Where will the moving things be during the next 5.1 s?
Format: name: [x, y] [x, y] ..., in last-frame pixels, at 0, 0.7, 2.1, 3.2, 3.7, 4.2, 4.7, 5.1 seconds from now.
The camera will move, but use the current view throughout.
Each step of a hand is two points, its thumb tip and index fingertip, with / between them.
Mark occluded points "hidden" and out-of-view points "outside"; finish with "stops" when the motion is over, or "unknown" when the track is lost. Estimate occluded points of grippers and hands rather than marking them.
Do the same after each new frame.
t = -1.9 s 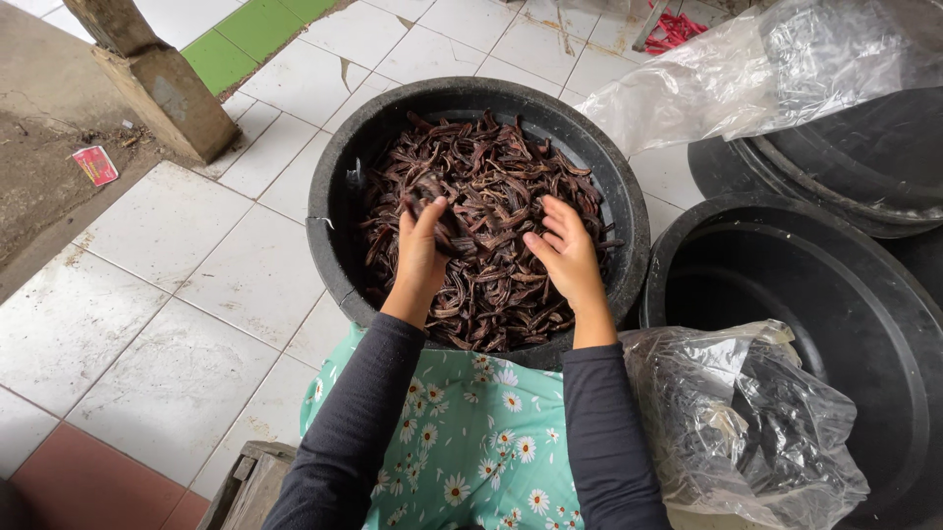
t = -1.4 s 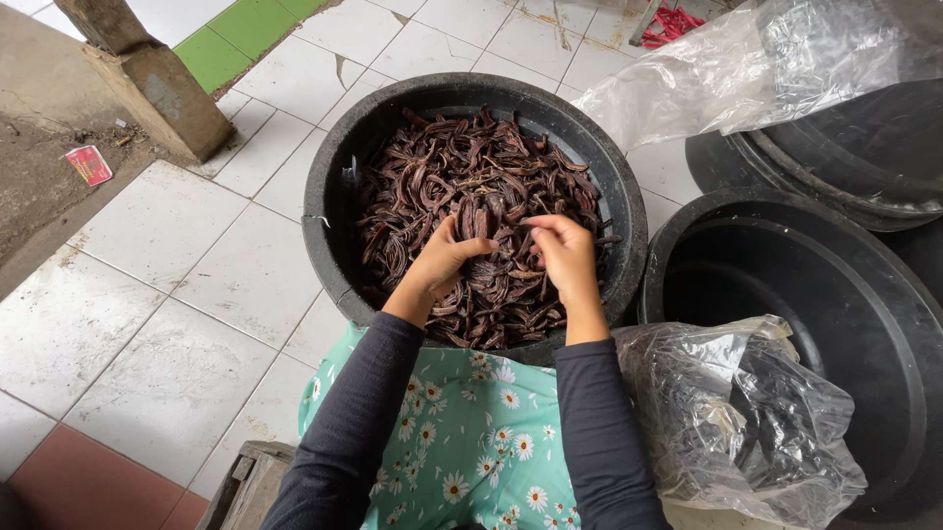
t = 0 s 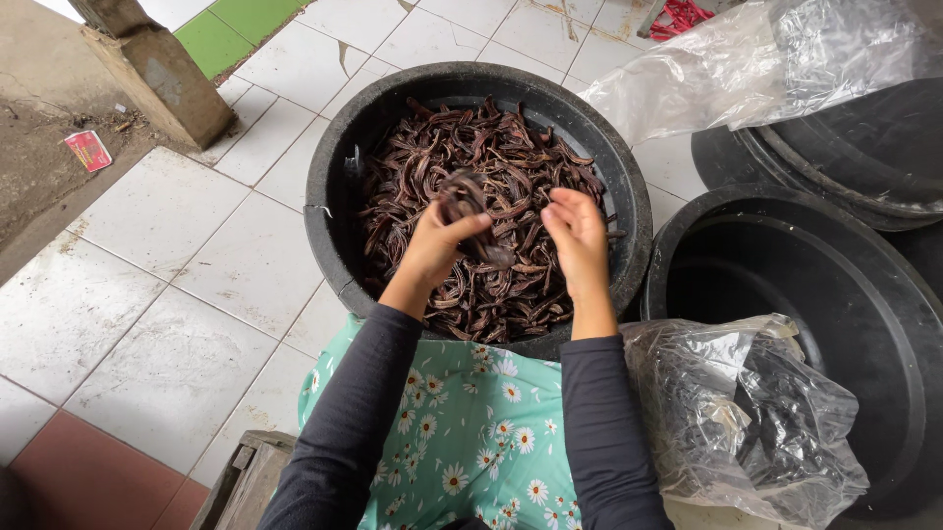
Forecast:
bunch of dark brown dried strips: [471, 215] [493, 202] [476, 221] [473, 238] [478, 237] [490, 240] [416, 182] [476, 205]
left hand: [485, 220]/[474, 198] [497, 220]/[474, 184] [477, 205]/[488, 197] [464, 206]/[494, 199] [473, 207]/[503, 200] [477, 201]/[505, 195] [396, 166]/[379, 146] [482, 202]/[484, 179]
right hand: [545, 211]/[552, 195] [536, 204]/[539, 204] [550, 210]/[563, 181] [517, 225]/[532, 199] [550, 214]/[554, 202] [511, 223]/[498, 216] [538, 217]/[546, 202] [504, 235]/[508, 212]

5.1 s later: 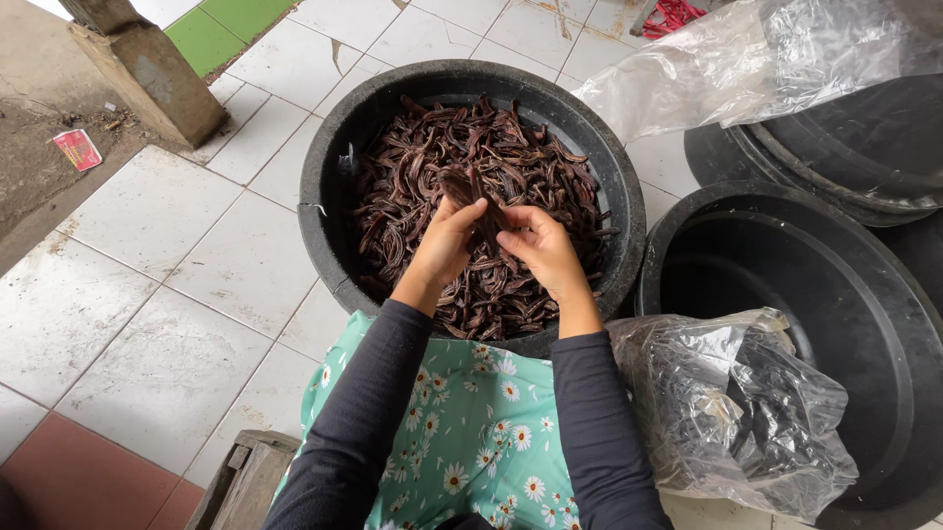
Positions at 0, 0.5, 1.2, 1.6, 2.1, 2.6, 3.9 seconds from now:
bunch of dark brown dried strips: [473, 205] [480, 211] [477, 225] [475, 234] [442, 210] [474, 223] [447, 200]
left hand: [479, 202]/[480, 179] [499, 232]/[480, 200] [492, 226]/[493, 229] [493, 259]/[494, 250] [458, 216]/[436, 210] [492, 245]/[477, 212] [457, 203]/[431, 182]
right hand: [501, 235]/[505, 212] [504, 239]/[510, 224] [509, 242]/[507, 222] [559, 211]/[555, 198] [558, 218]/[563, 199] [522, 230]/[523, 214] [547, 209]/[552, 197]

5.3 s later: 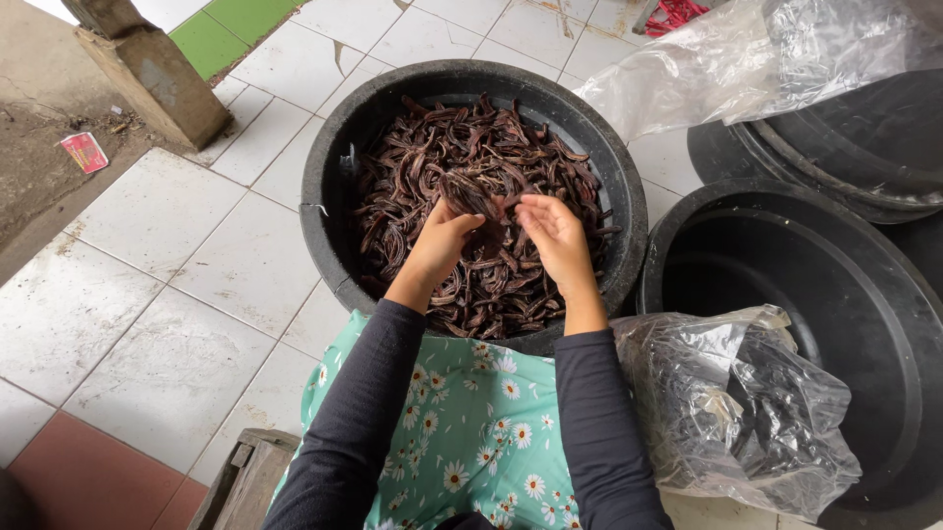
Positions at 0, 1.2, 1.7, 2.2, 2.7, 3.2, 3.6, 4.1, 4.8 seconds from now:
bunch of dark brown dried strips: [469, 202] [453, 195] [452, 193] [478, 202] [445, 196] [481, 207] [411, 188] [496, 220] [509, 218]
left hand: [480, 215]/[484, 194] [469, 199]/[451, 172] [471, 200]/[469, 192] [465, 196]/[468, 196] [453, 185]/[447, 182] [480, 201]/[474, 193] [401, 183]/[393, 179] [508, 239]/[496, 216] [506, 226]/[498, 207]
right hand: [521, 214]/[522, 198] [565, 206]/[560, 204] [520, 216]/[524, 201] [544, 211]/[539, 207] [567, 208]/[563, 207] [547, 209]/[543, 203] [607, 212]/[611, 213] [514, 227]/[514, 217] [527, 220]/[520, 209]

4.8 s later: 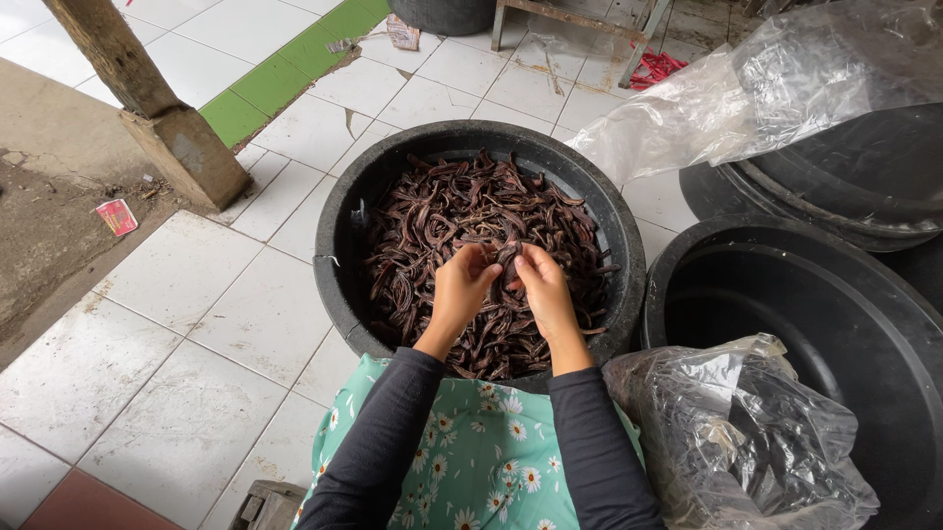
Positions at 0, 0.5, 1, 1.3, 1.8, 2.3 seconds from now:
bunch of dark brown dried strips: [500, 259] [510, 254] [542, 255] [522, 261] [493, 236] [493, 243]
left hand: [497, 267]/[490, 249] [474, 245]/[469, 228] [459, 239]/[415, 221] [513, 289]/[505, 250] [495, 255]/[484, 245] [499, 265]/[483, 240]
right hand: [516, 260]/[510, 250] [531, 252]/[531, 252] [551, 247]/[555, 254] [527, 254]/[530, 251] [499, 274]/[501, 265] [506, 269]/[508, 259]

